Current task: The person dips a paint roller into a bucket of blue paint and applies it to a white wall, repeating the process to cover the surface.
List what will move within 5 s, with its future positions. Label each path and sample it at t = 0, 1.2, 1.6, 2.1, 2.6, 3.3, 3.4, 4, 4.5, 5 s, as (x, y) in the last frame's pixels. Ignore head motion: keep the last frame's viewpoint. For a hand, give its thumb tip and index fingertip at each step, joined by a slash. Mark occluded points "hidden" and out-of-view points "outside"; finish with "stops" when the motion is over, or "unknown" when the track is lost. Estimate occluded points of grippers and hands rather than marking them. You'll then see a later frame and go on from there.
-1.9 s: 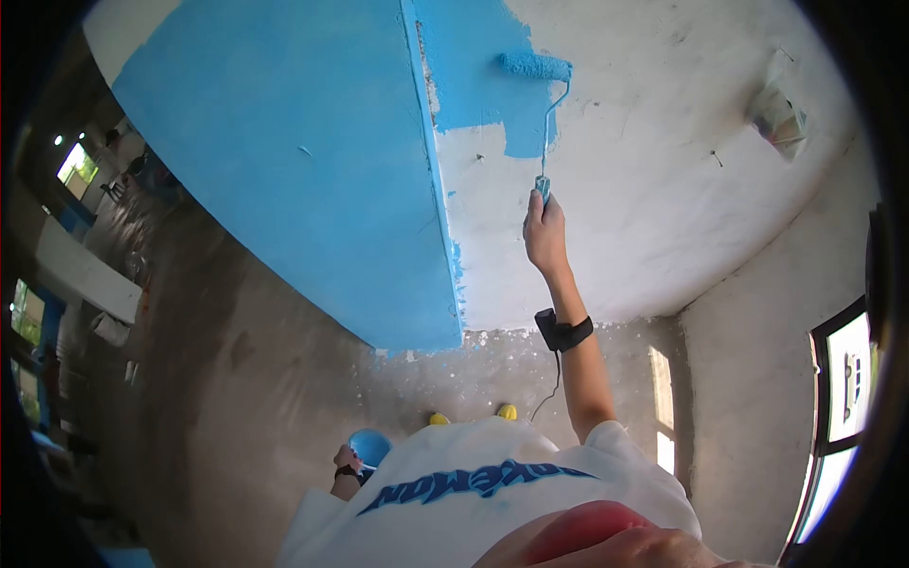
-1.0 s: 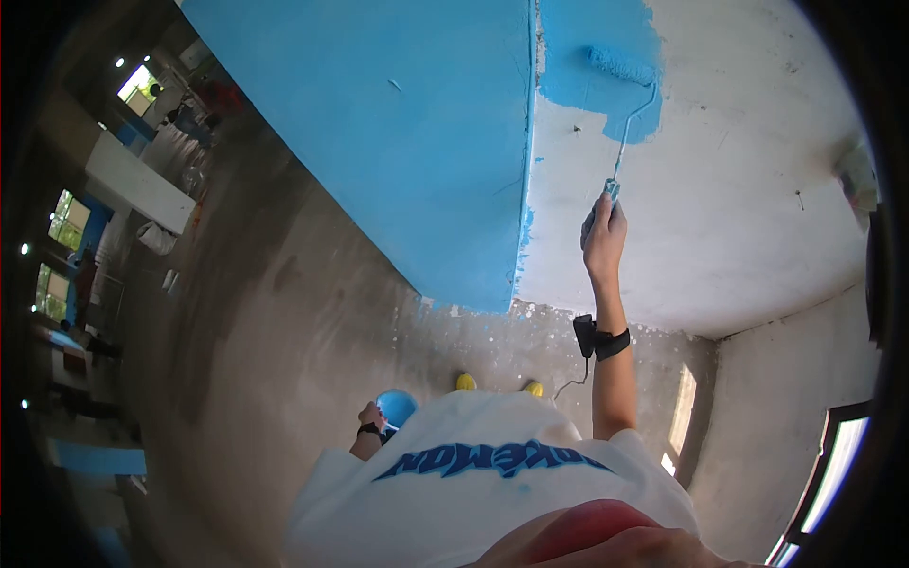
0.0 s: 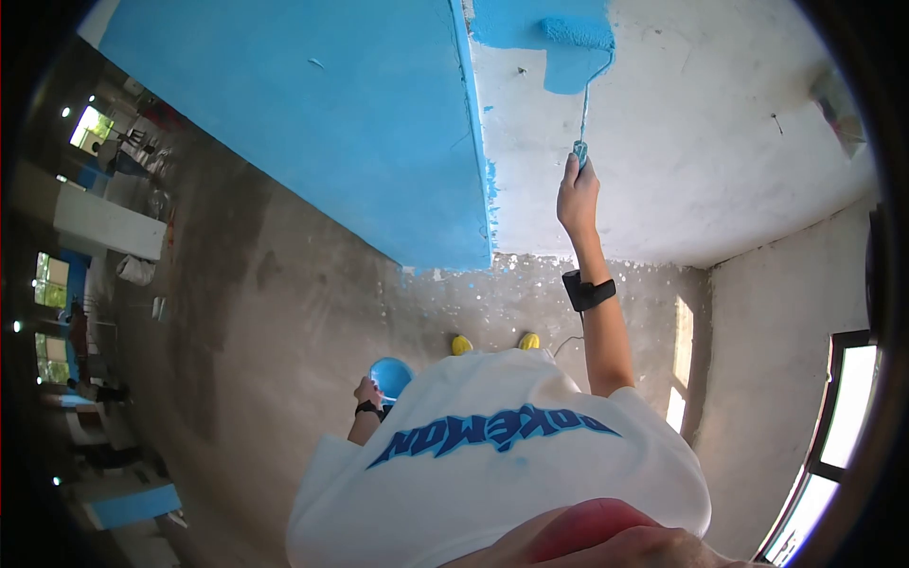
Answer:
blue paint roller: (589, 85) (533, 71) (531, 115) (566, 91) (554, 92) (547, 105) (537, 112) (545, 142) (528, 139) (520, 151)
right hand: (576, 158)/(573, 170) (534, 151)/(539, 167) (534, 192)/(547, 206) (572, 173)/(578, 190) (560, 172)/(569, 189) (536, 186)/(548, 201) (532, 192)/(546, 206) (539, 205)/(538, 220) (521, 203)/(520, 214) (515, 211)/(519, 225)

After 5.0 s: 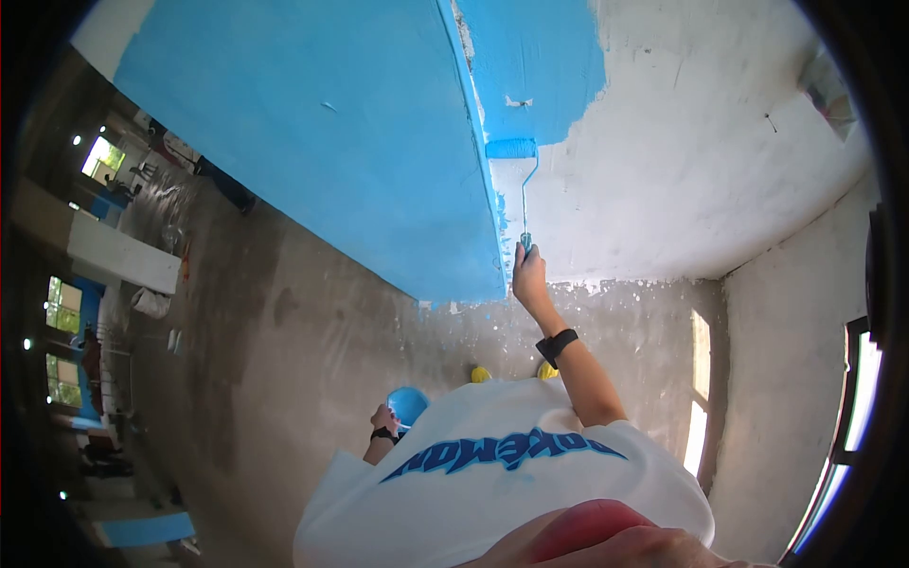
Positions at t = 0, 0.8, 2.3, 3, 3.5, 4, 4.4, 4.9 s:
blue paint roller: (524, 185) (570, 25) outside outside outside (604, 62) (602, 78) (618, 3)
left hand: (388, 406)/(392, 407) (385, 407)/(390, 403) (380, 381)/(385, 383) (383, 386)/(389, 387) (389, 389)/(394, 390) (389, 390)/(393, 391) (392, 381)/(395, 385) (393, 379)/(395, 386)
right hand: (522, 244)/(527, 257) (578, 132)/(571, 153) outside/(540, 26) (517, 44)/(524, 78) outside/(616, 24) (607, 145)/(605, 163) (596, 159)/(590, 182) (618, 35)/(623, 79)

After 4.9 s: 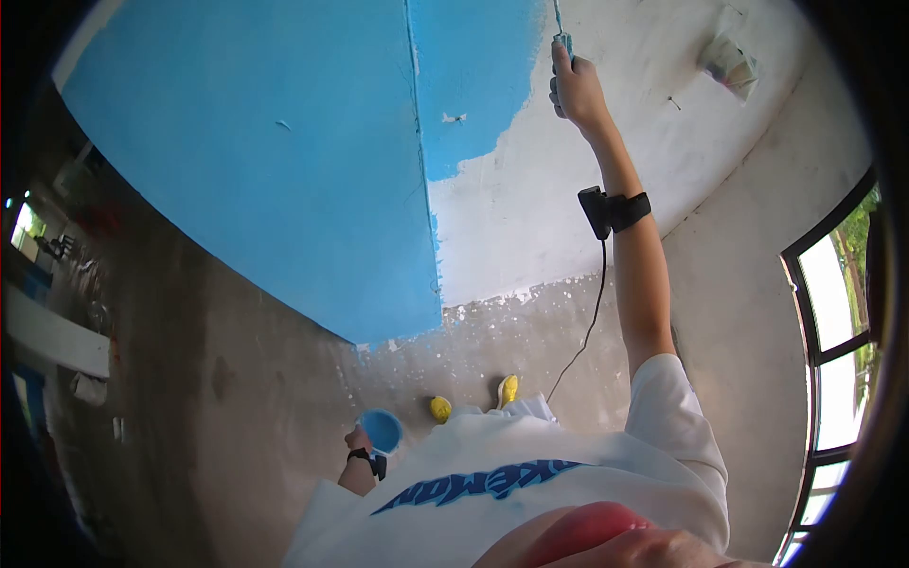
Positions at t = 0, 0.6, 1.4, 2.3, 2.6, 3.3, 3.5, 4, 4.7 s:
blue paint roller: (558, 20) (517, 180) (530, 99) (500, 219) (479, 180) (463, 216) (468, 215) (488, 177) (478, 202)
left hand: (359, 424)/(362, 431) (354, 435)/(358, 439) (347, 426)/(350, 429) (351, 442)/(353, 444) (354, 449)/(356, 451) (354, 441)/(355, 442) stops
right hand: (557, 46)/(561, 82) (521, 233)/(521, 255) (530, 166)/(528, 184) (510, 269)/(511, 289) (499, 242)/(502, 265) (468, 271)/(474, 284) (477, 270)/(481, 285) (490, 241)/(504, 253) (476, 261)/(485, 273)

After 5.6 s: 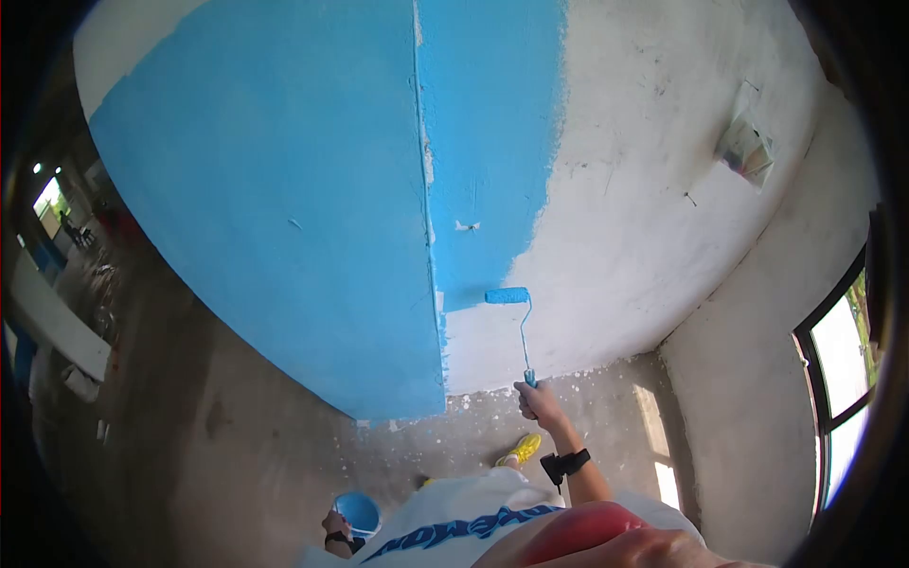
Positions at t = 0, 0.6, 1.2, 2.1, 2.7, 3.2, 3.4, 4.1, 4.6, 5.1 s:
blue paint roller: (523, 325) (622, 38) (557, 227) (572, 68) (534, 280) (551, 287) (594, 209) (565, 260) (563, 291) (562, 226)
small blue paint bucket: (355, 514) (360, 516) (361, 517) (369, 517) (369, 514) (370, 521) (370, 519) (372, 511) (374, 519) (370, 537)
left hand: (336, 511)/(341, 512) (349, 495)/(353, 497) (344, 511)/(345, 513) (349, 511)/(353, 512) (351, 516)/(352, 517) (352, 518)/(353, 519) (350, 516)/(354, 514) (353, 508)/(358, 508) (352, 515)/(356, 515) (351, 541)/(353, 541)
right hand: (519, 383)/(532, 392) (617, 136)/(642, 157) (546, 293)/(553, 312) (565, 159)/(577, 179) (535, 341)/(537, 356) (549, 352)/(558, 366) (586, 286)/(598, 305) (557, 320)/(562, 333) (559, 352)/(571, 362) (553, 290)/(560, 308)

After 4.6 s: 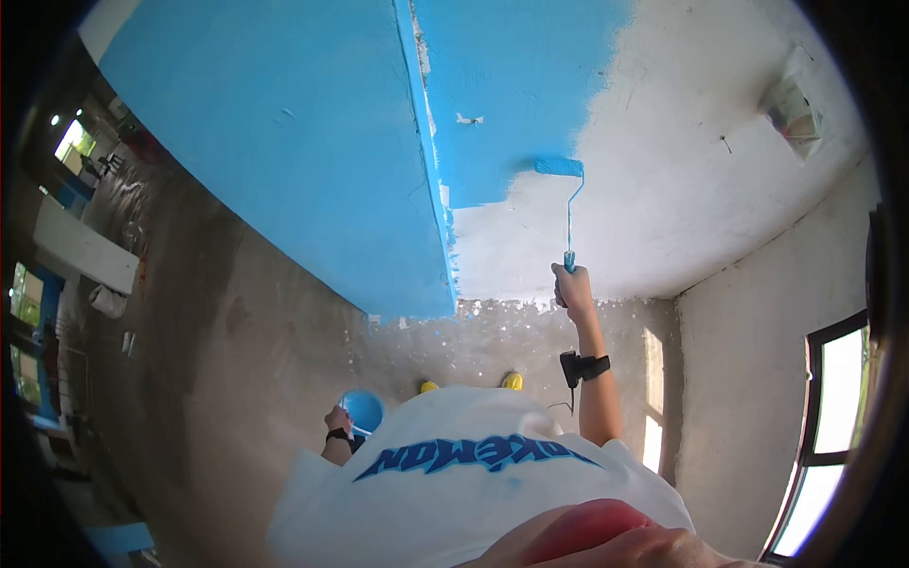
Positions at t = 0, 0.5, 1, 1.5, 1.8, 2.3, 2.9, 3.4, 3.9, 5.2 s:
blue paint roller: (570, 202) (573, 132) (537, 226) (517, 287) (455, 352) (427, 382) (443, 374) (455, 359) (481, 350) (542, 363)
small blue paint bucket: (361, 413) (355, 432) (345, 432) (338, 370) (369, 368) (388, 364) (395, 368) (407, 356) (413, 356) (457, 348)
left hand: (341, 407)/(345, 407) (336, 433)/(339, 433) (317, 424)/(322, 430) (309, 355)/(317, 364) (334, 330)/(341, 343) (375, 314)/(379, 333) (373, 311)/(382, 328) (372, 303)/(382, 324) (386, 300)/(392, 324) unknown
right hand: (557, 265)/(567, 279) (556, 198)/(561, 218) (528, 281)/(531, 292) (541, 343)/(553, 355) (505, 403)/(521, 417) (469, 413)/(467, 430) (497, 378)/(462, 410) (466, 391)/(439, 403) (417, 348)/(427, 349) (482, 329)/(484, 334)

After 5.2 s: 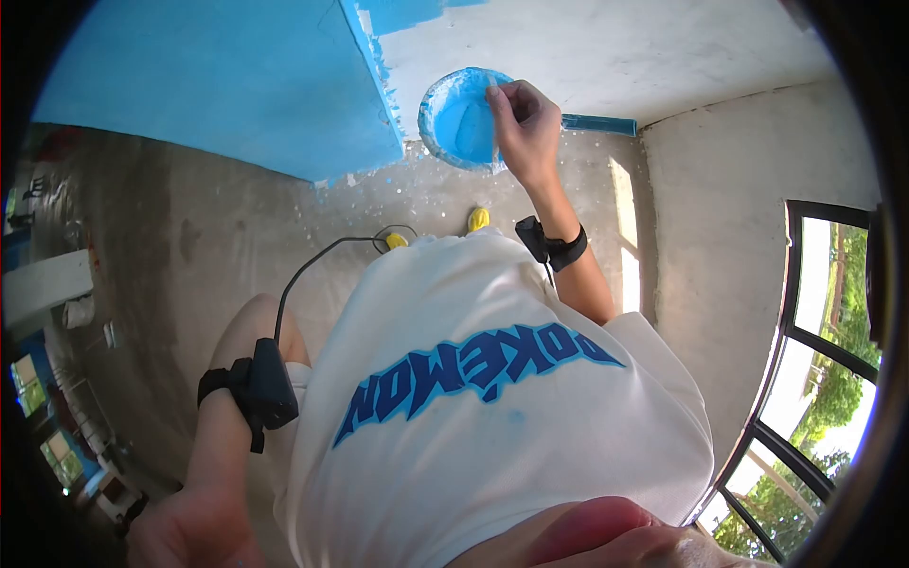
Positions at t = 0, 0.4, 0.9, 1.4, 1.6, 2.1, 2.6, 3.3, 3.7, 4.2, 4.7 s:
blue paint roller: (565, 122) (575, 123) (582, 130) (585, 129) (586, 129) (588, 132) (588, 130) (545, 114) (534, 111) (471, 134) (469, 146)
small blue paint bucket: (470, 119) (478, 119) (489, 121) (494, 117) (495, 117) (500, 119) (501, 119) (470, 127) (466, 113) (425, 125) (427, 136)
right hand: (496, 92)/(497, 101) (509, 92)/(508, 103) (518, 94)/(517, 105) (523, 93)/(521, 102) (525, 94)/(522, 103) (529, 96)/(526, 105) (526, 95)/(526, 107) (483, 112)/(488, 120) (473, 122)/(484, 126) (517, 157)/(530, 153) (497, 164)/(512, 174)

